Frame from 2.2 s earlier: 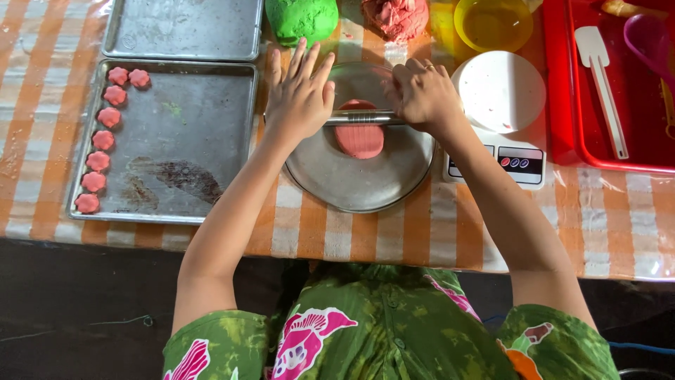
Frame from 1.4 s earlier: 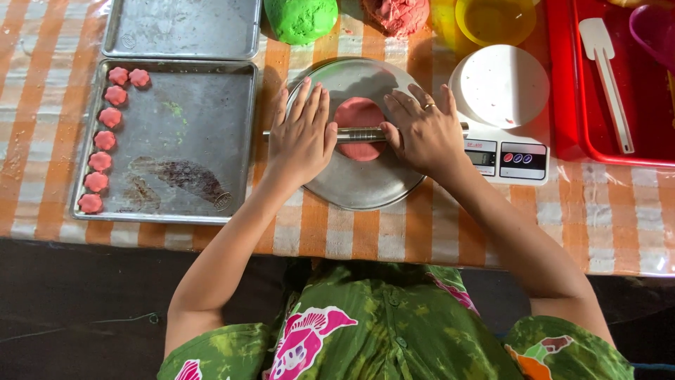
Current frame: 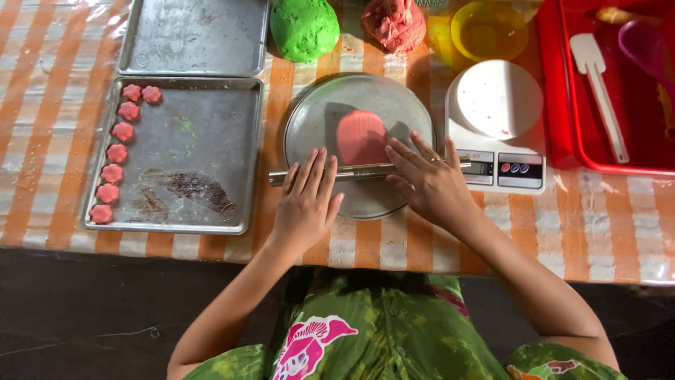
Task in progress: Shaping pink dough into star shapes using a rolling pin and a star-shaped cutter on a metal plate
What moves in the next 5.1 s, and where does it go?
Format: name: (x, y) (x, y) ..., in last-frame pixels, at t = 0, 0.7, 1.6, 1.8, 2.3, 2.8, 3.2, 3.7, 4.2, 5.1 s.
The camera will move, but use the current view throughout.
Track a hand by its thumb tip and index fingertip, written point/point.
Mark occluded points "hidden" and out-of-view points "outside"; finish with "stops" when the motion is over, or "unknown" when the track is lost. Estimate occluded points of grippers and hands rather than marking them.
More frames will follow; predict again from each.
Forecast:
steel rolling pin: (367, 171) (362, 131) (364, 120) (363, 128) (365, 145) (367, 161) (371, 177) (362, 143) (359, 115) (362, 140)
flattened pink dough piece: (361, 138) (360, 146) (361, 145) (360, 145) (361, 144) (362, 143) (364, 141) (361, 148) (360, 149) (360, 160)
left hand: (341, 193)/(336, 159) (343, 99)/(334, 66) (318, 77)/(313, 64) (325, 95)/(322, 74) (333, 133)/(322, 113) (332, 171)/(323, 144) (333, 207)/(323, 174) (337, 129)/(329, 99) (311, 49)/(297, 32) (309, 101)/(311, 94)
right hand: (389, 180)/(386, 149) (380, 93)/(384, 42) (390, 63)/(402, 42) (391, 83)/(397, 58) (388, 125)/(392, 101) (390, 164)/(393, 130) (396, 190)/(398, 156) (377, 111)/(383, 67) (394, 34)/(406, 6) (394, 88)/(400, 80)

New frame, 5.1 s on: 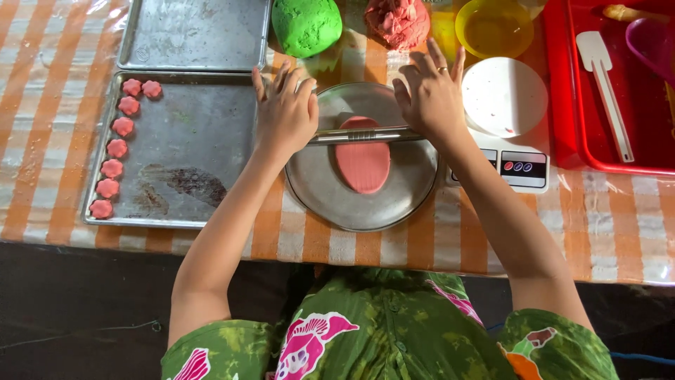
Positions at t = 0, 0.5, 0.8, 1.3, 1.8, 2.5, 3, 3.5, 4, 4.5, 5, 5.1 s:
steel rolling pin: (364, 135) (366, 154) (366, 162) (370, 178) (377, 193) (370, 216) (369, 216) (371, 214) (370, 212) (378, 191) (370, 81) (371, 80)
flattened pink dough piece: (362, 155) (362, 156) (362, 154) (365, 154) (366, 152) (363, 168) (363, 145) (367, 35) (371, 102) (362, 99) stops
round metal plate: (361, 156) (361, 156) (361, 156) (361, 156) (361, 156) (361, 156) (365, 139) (361, 120) stops
left hand: (311, 95)/(312, 88) (325, 136)/(320, 111) (324, 158)/(317, 130) (324, 198)/(317, 162) (347, 180)/(354, 152) (363, 143)/(368, 128) (364, 113)/(374, 116) (335, 41)/(343, 45) (376, 80)/(371, 57) (346, 58)/(348, 35) (341, 81)/(331, 65) (340, 90)/(330, 63)
right hand: (397, 83)/(403, 74) (393, 128)/(393, 109) (393, 145)/(393, 124) (397, 180)/(400, 150) (427, 199)/(404, 178) (413, 206)/(398, 199) (406, 200)/(397, 192) (408, 198)/(397, 188) (410, 198)/(397, 188) (421, 190)/(422, 176) (406, 95)/(406, 72) (406, 95)/(405, 70)

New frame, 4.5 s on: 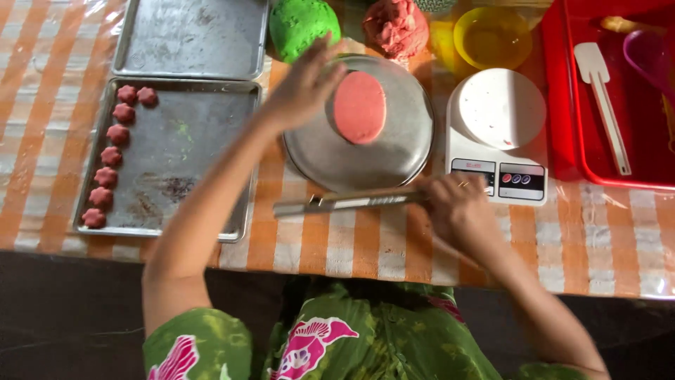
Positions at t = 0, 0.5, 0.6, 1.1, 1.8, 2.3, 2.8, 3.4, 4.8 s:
steel rolling pin: (374, 199) (367, 88) (368, 87) (367, 108) (366, 114) (364, 123) (365, 131) (367, 139) (600, 48)
left hand: (343, 67)/(346, 43) (338, 88)/(328, 71) (337, 97)/(328, 69) (343, 185)/(321, 91) (333, 196)/(324, 104) (331, 193)/(322, 115) (330, 187)/(323, 128) (321, 201)/(323, 140) (395, 124)/(376, 84)
right hand: (419, 199)/(419, 185) (403, 102)/(403, 79) (404, 102)/(402, 77) (377, 155)/(401, 86) (391, 191)/(401, 97) (394, 190)/(401, 108) (396, 183)/(404, 119) (397, 200)/(404, 135) (605, 101)/(616, 74)

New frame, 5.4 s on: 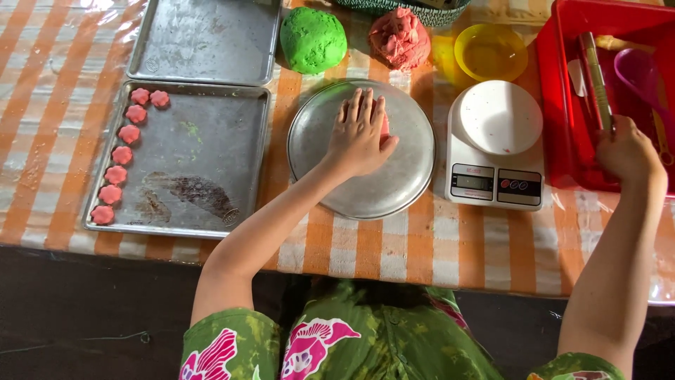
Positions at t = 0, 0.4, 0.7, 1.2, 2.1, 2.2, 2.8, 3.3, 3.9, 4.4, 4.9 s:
metal cutter with black handle: hidden hidden hidden outside (392, 43) (377, 100) (370, 125) stops
left hand: (397, 138)/(381, 98) (397, 138)/(381, 98) (397, 137)/(381, 98) (392, 125)/(378, 90) (341, 142)/(338, 114) (342, 139)/(343, 113) (362, 146)/(356, 122) (348, 132)/(349, 117) (367, 124)/(359, 103) stops
right hand: (605, 134)/(604, 129) (580, 125)/(598, 106) (575, 120)/(596, 114) outside (409, 82)/(393, 71) (380, 106)/(384, 106) (360, 132)/(371, 129) (381, 79)/(389, 95) (376, 84)/(357, 77) (382, 91)/(360, 93) (391, 87)/(357, 86)

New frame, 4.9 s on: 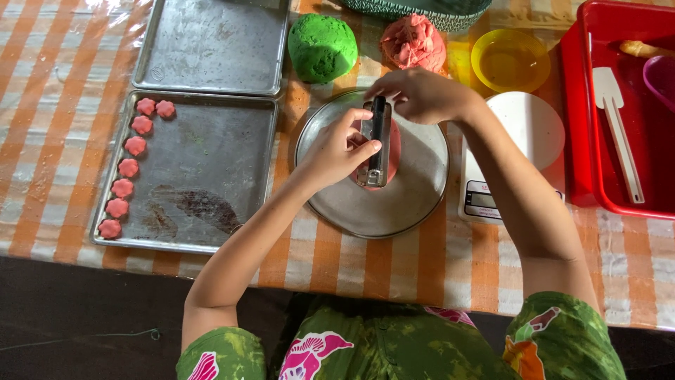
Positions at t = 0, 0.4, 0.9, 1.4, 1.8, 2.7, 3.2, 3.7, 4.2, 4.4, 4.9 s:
metal cutter with black handle: (376, 142) (373, 140) (371, 138) (373, 158) (377, 164) (375, 166) (376, 167) (373, 167) stops
pink dough scrap: hidden hidden hidden hidden hidden (405, 133) (408, 126) (411, 75) (414, 23) (428, 24) (428, 24)
left hand: (377, 144)/(371, 119) (428, 118)/(442, 106) (439, 130)/(451, 121) (438, 132)/(452, 87) (384, 123)/(412, 73) (392, 127)/(415, 80) (389, 125)/(416, 79) (392, 125)/(411, 82) (395, 128)/(412, 85) (399, 127)/(412, 93) (406, 114)/(413, 107)
right hand: (401, 100)/(366, 98) (344, 57)/(332, 61) (336, 92)/(336, 98) (397, 45)/(385, 44) (400, 179)/(390, 120) (401, 148)/(407, 139) (404, 119)/(404, 114) unknown

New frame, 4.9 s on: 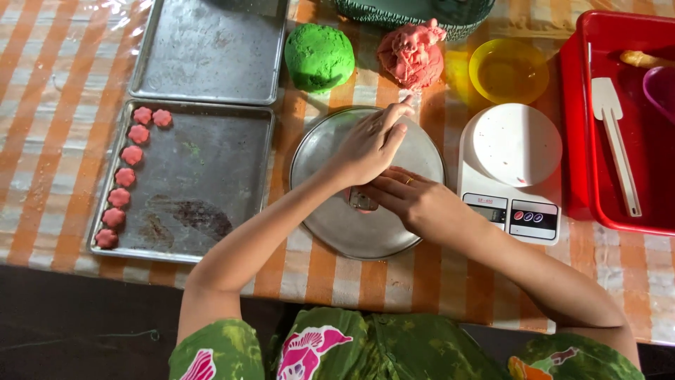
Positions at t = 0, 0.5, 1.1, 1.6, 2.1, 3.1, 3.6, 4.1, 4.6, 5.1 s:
metal cutter with black handle: (365, 182) (373, 167) (371, 165) (368, 170) stops
pink dough strip: hidden hidden hidden hidden hidden (337, 151) (342, 229) (432, 29) (413, 44) (397, 55)
left hand: (403, 127)/(410, 119) (358, 128)/(389, 123) (347, 105)/(360, 97) (321, 128)/(323, 137) (342, 149)/(344, 139) (337, 147)/(330, 150) (348, 247)/(343, 224) outside/(423, 17) (450, 28)/(453, 9) (343, 181)/(332, 162)
right hand: (380, 196)/(362, 188) (391, 197)/(362, 188) (388, 103)/(375, 108) (350, 109)/(339, 94) (329, 92)/(342, 95) (334, 88)/(348, 87) (331, 91)/(345, 86) (341, 99)/(352, 99) (340, 106)/(341, 96) (336, 92)/(345, 89)

